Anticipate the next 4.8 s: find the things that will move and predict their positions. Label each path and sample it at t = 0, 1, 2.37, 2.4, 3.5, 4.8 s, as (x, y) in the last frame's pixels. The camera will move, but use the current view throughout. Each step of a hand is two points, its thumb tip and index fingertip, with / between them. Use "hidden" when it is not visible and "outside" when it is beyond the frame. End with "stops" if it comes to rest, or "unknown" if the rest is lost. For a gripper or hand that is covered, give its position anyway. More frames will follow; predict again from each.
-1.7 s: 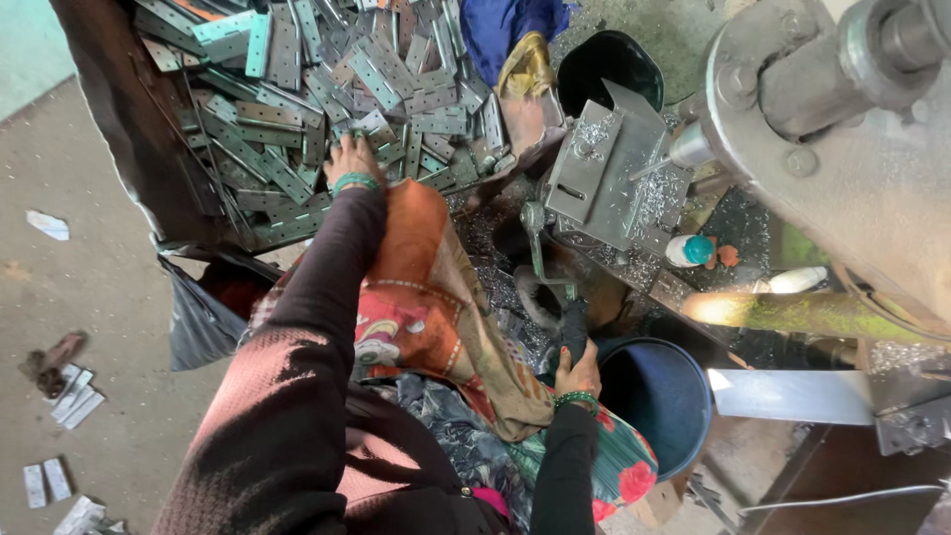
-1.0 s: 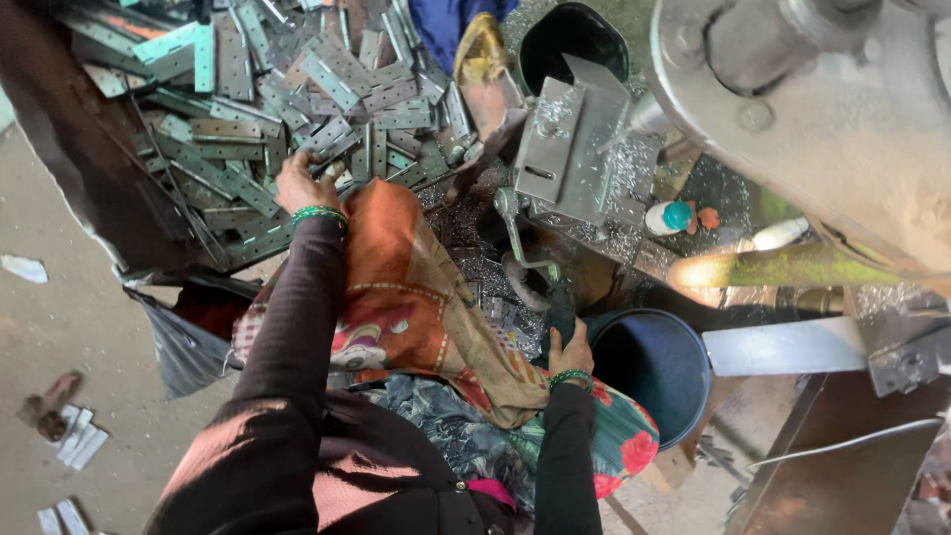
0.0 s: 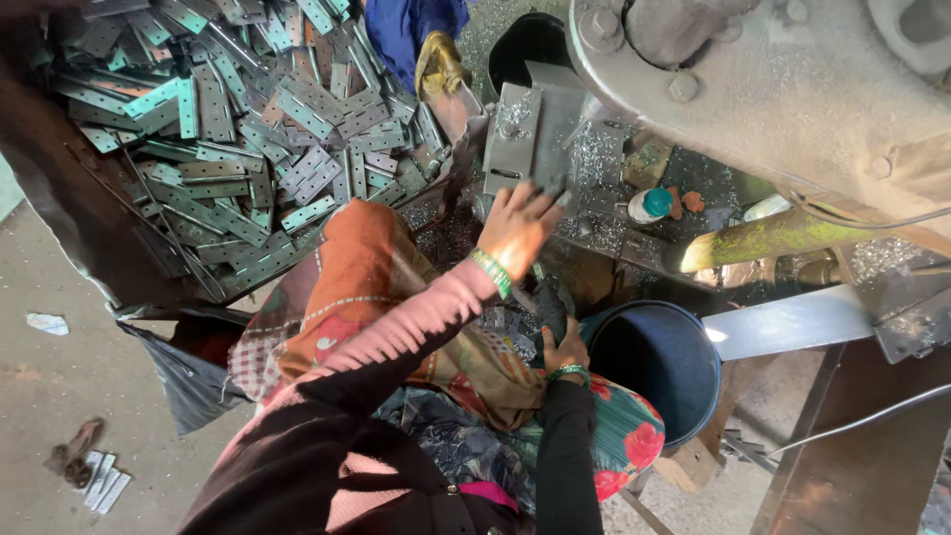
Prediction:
steel hinge: (553, 181) (546, 162) (555, 134) (557, 131) (555, 119) (558, 219)
left hand: (541, 232)/(559, 205) (542, 206)/(548, 171) (548, 168)/(557, 140) (548, 166)/(557, 141) (540, 144)/(553, 118) (541, 217)/(561, 202)
right hand: (544, 329)/(568, 315) (547, 333)/(569, 318) (569, 336)/(588, 325) (573, 335)/(592, 325) (558, 330)/(580, 320) (540, 321)/(566, 307)

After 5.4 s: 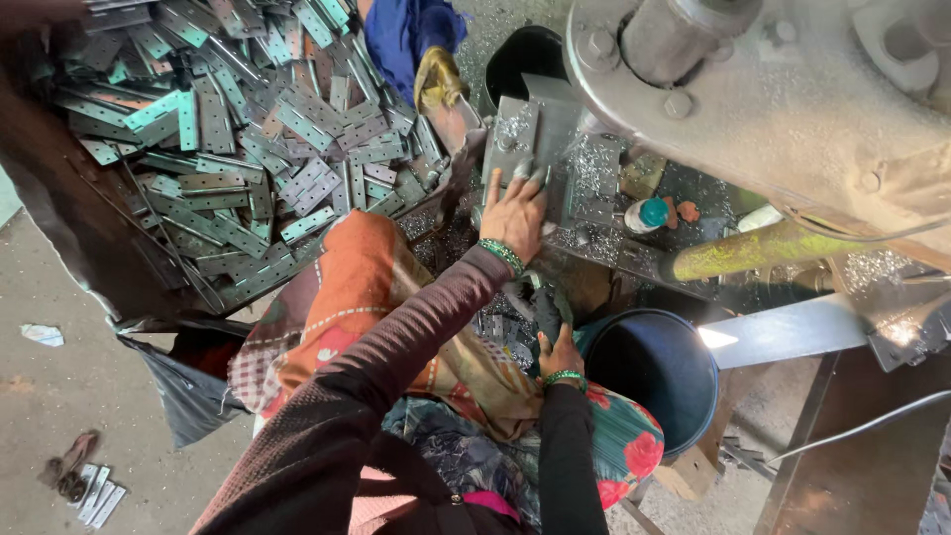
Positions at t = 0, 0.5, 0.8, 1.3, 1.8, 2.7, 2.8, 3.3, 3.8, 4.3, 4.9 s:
metal feed lever with black wrapped grip: (542, 297) (547, 302) (561, 297) (550, 299) (549, 302) (554, 294) (552, 295) (556, 295) (563, 301) (548, 300) (543, 297)
steel hinge: (541, 186) (546, 173) (547, 169) (551, 161) (550, 147) (562, 101) (566, 82) hidden hidden hidden hidden
steel hinge: (309, 186) (309, 186) (309, 186) (309, 186) (309, 186) (309, 186) (309, 186) (315, 182) (321, 178) (327, 174) (545, 197)
left hand: (540, 220)/(550, 183) (538, 207)/(544, 177) (536, 208)/(542, 179) (538, 204)/(543, 179) (534, 203)/(537, 182) (552, 164)/(552, 146) (559, 164)/(559, 131) (357, 195)/(344, 182) (330, 211)/(301, 186) (352, 171)/(335, 165) (547, 250)/(554, 198)
right hand: (540, 333)/(565, 320) (546, 334)/(569, 326) (565, 341)/(588, 332) (555, 342)/(577, 333) (546, 338)/(567, 332) (564, 343)/(582, 327) (557, 337)/(577, 321) (556, 339)/(577, 322) (561, 343)/(581, 329) (547, 340)/(569, 327) (541, 331)/(566, 318)

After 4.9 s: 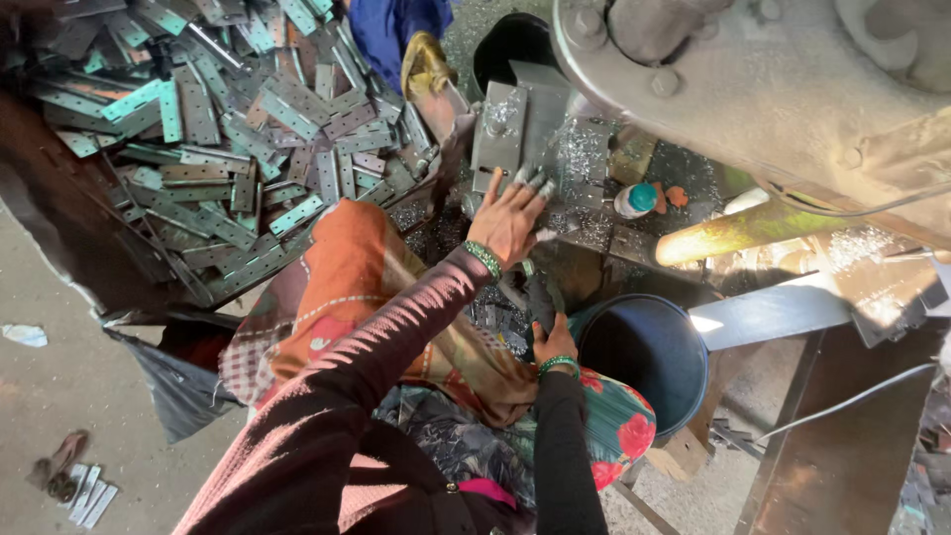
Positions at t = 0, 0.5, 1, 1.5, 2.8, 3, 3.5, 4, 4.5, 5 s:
metal feed lever with black wrapped grip: (535, 285) (544, 284) (556, 278) (557, 284) (552, 281) (537, 290) (550, 277) (537, 287) stops
steel hinge: (535, 184) (533, 166) (537, 164) (537, 158) (543, 121) (542, 116) (534, 186) (542, 159) (530, 170) (533, 157)
left hand: (537, 238)/(544, 186) (539, 206)/(533, 167) (538, 211)/(533, 177) (528, 199)/(533, 163) (536, 163)/(537, 140) (535, 149)/(540, 129) (525, 227)/(533, 190) (548, 192)/(535, 166) (529, 207)/(530, 172) (532, 208)/(532, 166)
right hand: (534, 319)/(558, 306) (545, 321)/(568, 316) (563, 322)/(585, 306) (563, 324)/(582, 316) (564, 329)/(587, 317) (537, 331)/(558, 316) (553, 319)/(573, 303) (538, 320)/(560, 307) (547, 325)/(570, 319) (544, 325)/(567, 317)

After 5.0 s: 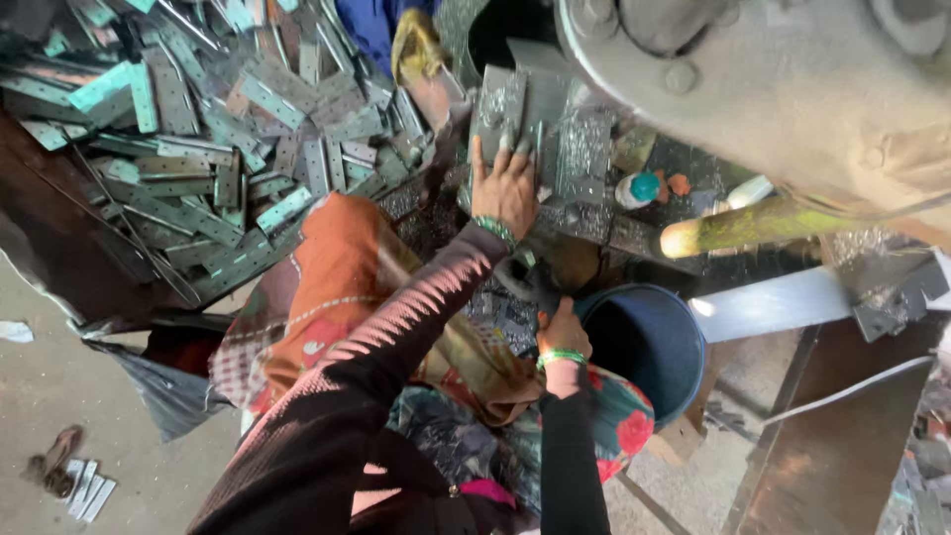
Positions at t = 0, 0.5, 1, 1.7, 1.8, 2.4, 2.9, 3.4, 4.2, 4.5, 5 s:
steel hinge: (532, 147) (531, 146) (536, 133) (539, 119) (540, 116) (540, 116) (540, 100) (554, 52) hidden hidden hidden
steel hinge: (331, 163) (331, 163) (331, 163) (331, 163) (331, 163) (331, 163) (331, 163) (331, 163) (331, 163) (315, 159) (463, 129)
left hand: (530, 200)/(530, 155) (524, 198)/(525, 168) (524, 182)/(527, 160) (527, 166)/(531, 140) (529, 174)/(534, 135) (525, 171)/(533, 137) (540, 155)/(536, 121) (540, 140)/(545, 101) (348, 175)/(299, 153) (346, 175)/(305, 167) (450, 159)/(442, 146)
right hand: (541, 316)/(565, 308) (533, 320)/(554, 308) (542, 318)/(565, 310) (544, 318)/(564, 307) (543, 321)/(567, 304) (540, 319)/(560, 302) (522, 327)/(535, 306) (552, 317)/(572, 299) (552, 318)/(573, 305) (549, 316)/(569, 305) (533, 313)/(553, 302)

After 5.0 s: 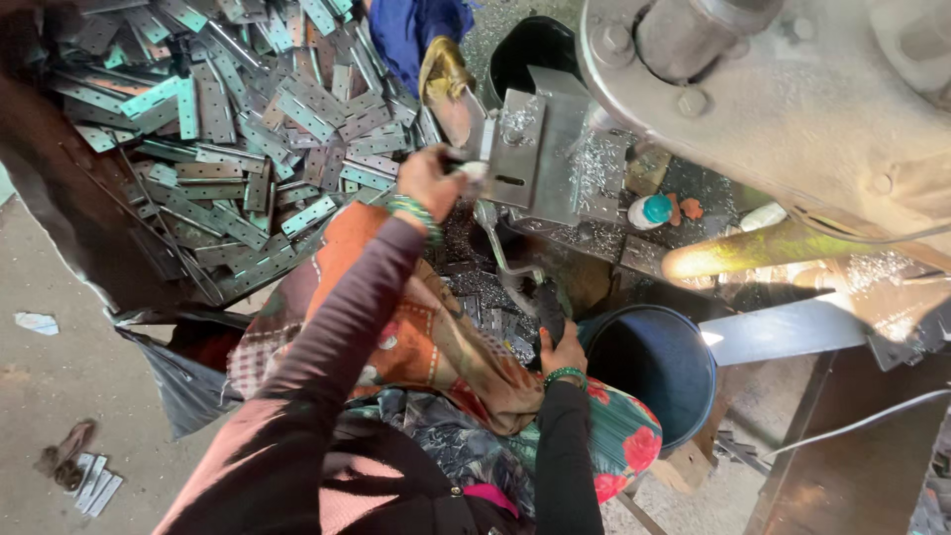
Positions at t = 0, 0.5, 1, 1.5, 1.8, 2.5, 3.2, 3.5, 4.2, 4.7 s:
steel hinge: (483, 144) (539, 194) (548, 171) (551, 155) (553, 151) (553, 139) (554, 127) (561, 125) (549, 231) (546, 182)
left hand: (468, 174)/(461, 161) (530, 223)/(527, 188) (542, 213)/(541, 175) (549, 190)/(547, 160) (545, 193)/(548, 160) (546, 183)/(546, 158) (547, 171)/(546, 152) (545, 162)/(555, 139) (529, 225)/(548, 216) (552, 226)/(557, 199)
right hand: (543, 329)/(563, 319) (540, 326)/(567, 316) (544, 331)/(570, 322) (562, 335)/(585, 324) (547, 330)/(571, 320) (563, 332)/(586, 321) (570, 332)/(587, 327) (545, 332)/(566, 318) stops

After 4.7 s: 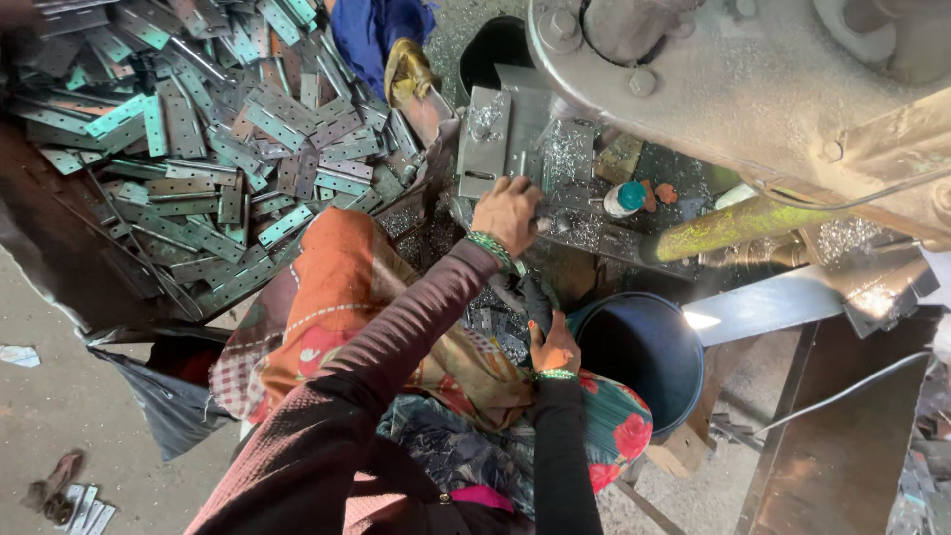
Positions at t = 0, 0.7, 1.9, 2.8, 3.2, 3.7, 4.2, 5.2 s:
metal feed lever with black wrapped grip: (530, 287) (532, 290) (536, 292) (545, 288) (541, 288) (553, 295) (545, 292) (534, 286)
steel hinge: (519, 175) (520, 165) (527, 135) (536, 101) hidden hidden hidden hidden
steel hinge: hidden hidden hidden hidden hidden hidden (306, 155) (518, 179)
left hand: (530, 220)/(533, 193) (516, 199)/(516, 162) (517, 189)/(519, 166) (528, 161)/(536, 135) (474, 177)/(485, 151) (308, 134)/(297, 102) (329, 161)/(328, 156) (519, 219)/(516, 182)
right hand: (532, 323)/(555, 309) (534, 326)/(555, 317) (537, 329)/(556, 320) (552, 327)/(572, 315) (540, 326)/(561, 311) (551, 332)/(573, 320) (543, 328)/(566, 317) (530, 324)/(559, 310)

